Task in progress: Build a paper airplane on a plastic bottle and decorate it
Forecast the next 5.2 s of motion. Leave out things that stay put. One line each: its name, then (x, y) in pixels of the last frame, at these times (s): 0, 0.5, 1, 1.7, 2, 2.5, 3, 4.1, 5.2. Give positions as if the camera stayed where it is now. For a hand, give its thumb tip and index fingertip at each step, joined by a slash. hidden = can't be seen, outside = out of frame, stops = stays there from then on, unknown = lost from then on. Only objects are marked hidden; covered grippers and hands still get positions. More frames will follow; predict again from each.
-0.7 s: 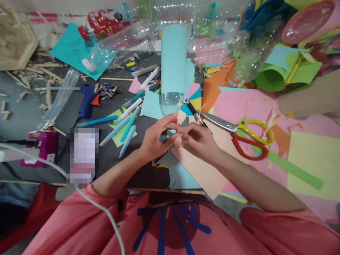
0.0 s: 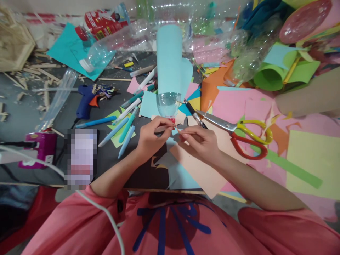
peach folded paper fin: (177, 131) (178, 131) (181, 134) (177, 140) (178, 129) (178, 137) (179, 140) (181, 137) (181, 143)
left hand: (169, 127)/(172, 127) (177, 131)/(177, 125) (177, 135)/(180, 130) (177, 133)/(175, 133) (174, 131)/(169, 126) (176, 132)/(179, 131) (178, 133)/(179, 136) (177, 131)/(176, 131) (174, 135)/(182, 126)
right hand: (182, 135)/(178, 135) (180, 136)/(185, 141) (178, 140)/(190, 143) (179, 132)/(182, 136) (178, 132)/(182, 137) (180, 132)/(181, 139) (180, 133)/(180, 137) (182, 131)/(182, 134) (184, 132)/(181, 137)

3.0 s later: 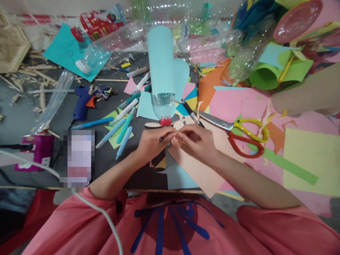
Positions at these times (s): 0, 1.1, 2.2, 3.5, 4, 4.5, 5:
peach folded paper fin: (176, 140) (179, 137) (179, 143) (178, 135) (176, 134) (180, 129) (177, 124)
left hand: (175, 133)/(177, 136) (175, 131)/(174, 131) (171, 135)/(179, 126) (178, 135)/(177, 135) (179, 136)/(177, 138) (171, 132)/(176, 128) (178, 142)/(173, 108)
right hand: (178, 133)/(178, 137) (179, 131)/(180, 134) (181, 132)/(179, 137) (180, 134)/(178, 137) (179, 135)/(178, 139) (187, 136)/(183, 136) (184, 136)/(180, 137)

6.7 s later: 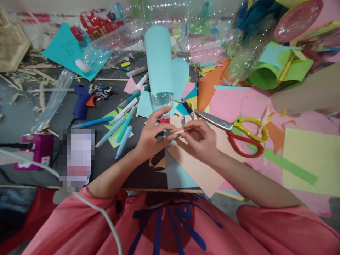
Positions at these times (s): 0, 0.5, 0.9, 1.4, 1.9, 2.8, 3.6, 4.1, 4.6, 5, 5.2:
peach folded paper fin: (178, 131) (178, 134) (177, 129) (177, 131) (178, 128) (178, 130) (177, 132) (177, 132) (178, 131) (155, 117) (143, 115)
left hand: (177, 136)/(176, 130) (176, 134)/(176, 132) (177, 134)/(175, 130) (179, 137)/(181, 132) (177, 135)/(179, 132) (177, 132)/(178, 131) (177, 132)/(176, 134) (177, 133)/(176, 135) (177, 132)/(176, 134) (147, 114)/(148, 115) (137, 100)/(138, 105)
right hand: (180, 132)/(181, 129) (180, 131)/(179, 135) (178, 132)/(178, 137) (179, 132)/(180, 137) (179, 133)/(179, 138) (180, 132)/(177, 133) (179, 133)/(177, 135) (180, 133)/(177, 136) (182, 132)/(179, 135) (189, 129)/(184, 121) (188, 126)/(182, 123)

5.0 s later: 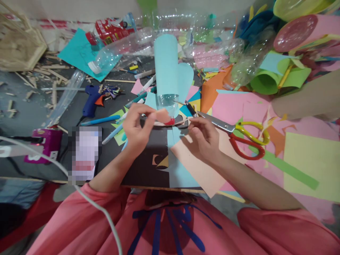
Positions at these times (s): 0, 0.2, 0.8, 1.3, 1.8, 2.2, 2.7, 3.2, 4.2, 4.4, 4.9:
peach folded paper fin: (161, 116) (149, 114) (152, 109) stops
plastic bottle wrapped in light blue paper: (167, 76) (167, 76) (175, 95) (177, 117) (176, 117) (177, 117) (180, 114) (178, 127) stops
blue hot glue gun: (94, 98) (94, 98) (94, 98) (94, 98) (94, 98) (94, 93) (89, 82) (125, 74) (148, 81) (148, 82) (141, 80)
left hand: (153, 113)/(154, 114) (144, 100)/(144, 105) (170, 121)/(167, 100) (169, 122)/(170, 107) (154, 114)/(160, 109) (106, 94)/(92, 97) (97, 97)/(93, 95) (143, 96)/(122, 84) (140, 102)/(134, 81) (140, 101)/(135, 82) (137, 102)/(128, 79)
right hand: (193, 129)/(188, 121) (191, 126)/(186, 123) (191, 124)/(187, 105) (184, 129)/(180, 115) (182, 136)/(173, 120) (182, 137)/(171, 125) (182, 134)/(177, 114) (175, 150)/(175, 126) (174, 153)/(170, 129) stops

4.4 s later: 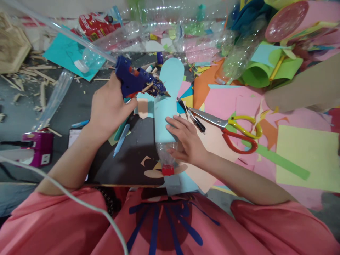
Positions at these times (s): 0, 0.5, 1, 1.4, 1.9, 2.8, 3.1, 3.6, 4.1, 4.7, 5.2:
peach folded paper fin: (142, 108) (142, 108) (142, 108) (142, 108) (142, 108) (142, 108) (142, 108) (142, 108) (158, 67) (157, 89) (175, 116)
blue hot glue gun: (135, 80) (127, 78) (123, 81) (128, 79) (135, 82) (125, 83) (85, 72) (92, 86) (75, 96) stops
left hand: (130, 100)/(123, 81) (127, 101)/(116, 78) (126, 102)/(106, 79) (130, 101)/(118, 78) (134, 104)/(122, 82) (131, 105)/(113, 84) (101, 98)/(80, 74) (109, 89)/(97, 78) (154, 79)/(152, 73) (163, 105)/(158, 91) (171, 125)/(166, 113)
right hand: (166, 150)/(161, 127) (166, 150)/(162, 127) (166, 150)/(161, 127) (166, 151)/(162, 128) (166, 150)/(162, 127) (166, 150)/(162, 126) (165, 150)/(162, 127) (165, 151)/(161, 127) (166, 150)/(161, 128) (167, 152)/(162, 127) (167, 147)/(171, 124)

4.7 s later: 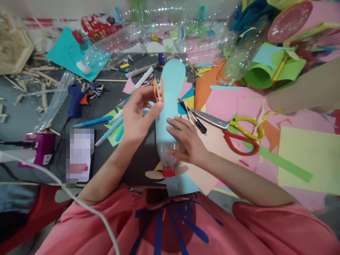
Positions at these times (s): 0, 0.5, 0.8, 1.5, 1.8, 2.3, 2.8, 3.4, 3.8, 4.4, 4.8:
peach folded paper fin: (158, 91) (176, 117) (177, 117) (183, 113) (181, 91) (178, 86) (177, 86) (177, 89) (178, 91) (174, 91) (172, 93)
left hand: (164, 106)/(160, 92) (172, 126)/(167, 114) (171, 127)/(165, 114) (158, 116)/(158, 110) (159, 119)/(169, 117) (165, 124)/(172, 115) stops
right hand: (168, 153)/(163, 128) (168, 148)/(172, 125) (168, 148)/(170, 119) (187, 123)/(175, 122) (181, 97)/(178, 104) (179, 90)/(177, 98) (178, 95)/(173, 102) (178, 97)/(175, 106) (177, 98)/(173, 104) (183, 96)/(173, 93) (177, 97)/(169, 92)

